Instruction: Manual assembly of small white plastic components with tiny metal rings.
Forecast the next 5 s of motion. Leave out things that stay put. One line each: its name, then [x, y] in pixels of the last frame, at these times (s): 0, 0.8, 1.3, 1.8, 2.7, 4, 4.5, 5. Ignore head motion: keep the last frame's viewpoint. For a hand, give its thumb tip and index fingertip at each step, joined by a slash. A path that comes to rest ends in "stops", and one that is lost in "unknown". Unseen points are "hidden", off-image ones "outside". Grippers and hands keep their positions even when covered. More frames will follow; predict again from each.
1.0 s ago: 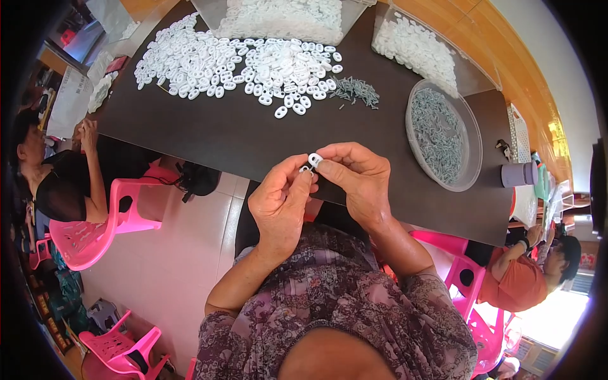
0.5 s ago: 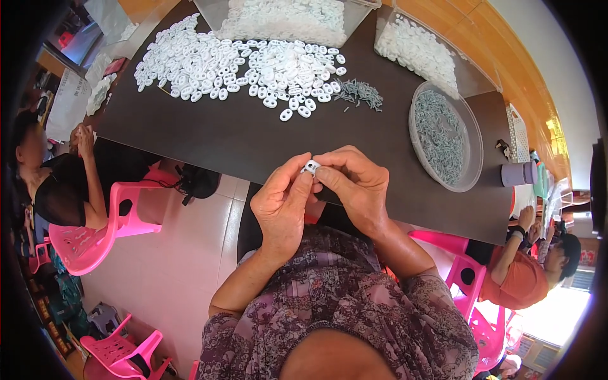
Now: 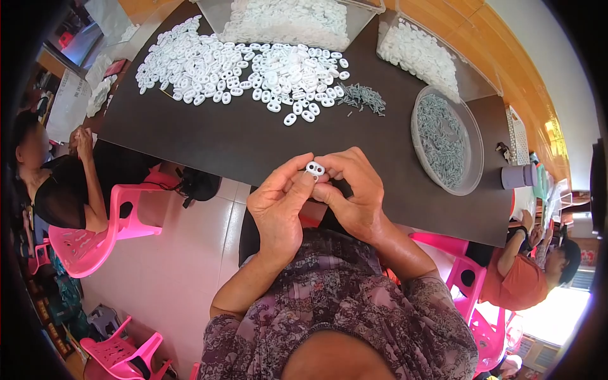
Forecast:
white oval plastic buckle base: [313, 172] [313, 177] [311, 181] [311, 184] [310, 187] hidden hidden hidden
white two-hole plastic buckle cap: [316, 168] [314, 173] [314, 176] [313, 181] [312, 185] [461, 40] hidden hidden
left hand: [307, 174]/[308, 154] [307, 180]/[307, 157] [308, 183]/[306, 160] [305, 184]/[306, 167] [302, 190]/[303, 176] [274, 135]/[275, 121] [264, 109]/[267, 100] [277, 105]/[269, 100]
right hand: [316, 186]/[320, 164] [315, 189]/[317, 162] [315, 192]/[316, 165] [310, 191]/[317, 168] [304, 190]/[315, 173] [464, 43]/[465, 39] [446, 46]/[447, 40] [387, 110]/[381, 103]

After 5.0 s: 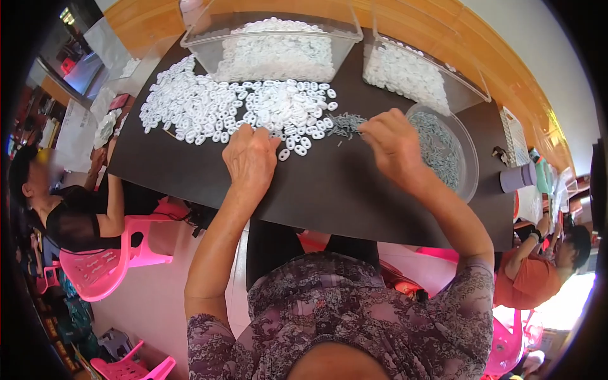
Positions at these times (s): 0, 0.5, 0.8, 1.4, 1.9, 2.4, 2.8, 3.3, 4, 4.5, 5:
white oval plastic buckle base: hidden hidden [248, 132] [297, 183] [296, 194] [296, 201] [294, 204] [297, 205] [291, 204] [286, 200] [286, 201]
tiny gray metal spring: hidden hidden hidden [316, 183] [306, 194] [304, 200] [301, 204] [300, 205] [295, 203] stops
left hand: [272, 141]/[264, 137] [265, 147]/[267, 143] [269, 146]/[263, 150] [298, 183]/[298, 177] [296, 194]/[302, 186] [295, 200]/[301, 193] [293, 204]/[299, 197] [297, 206]/[299, 203] [291, 205]/[295, 199] [284, 201]/[290, 195] [287, 202]/[289, 198]
right hand: [374, 136]/[367, 131] [350, 146]/[346, 146] [349, 153]/[348, 153] [325, 186]/[321, 181] [313, 196]/[312, 184] [310, 202]/[307, 191] [304, 205]/[304, 195] [303, 205]/[303, 198] [299, 204]/[298, 197] [298, 200]/[296, 193] [301, 198]/[297, 196]

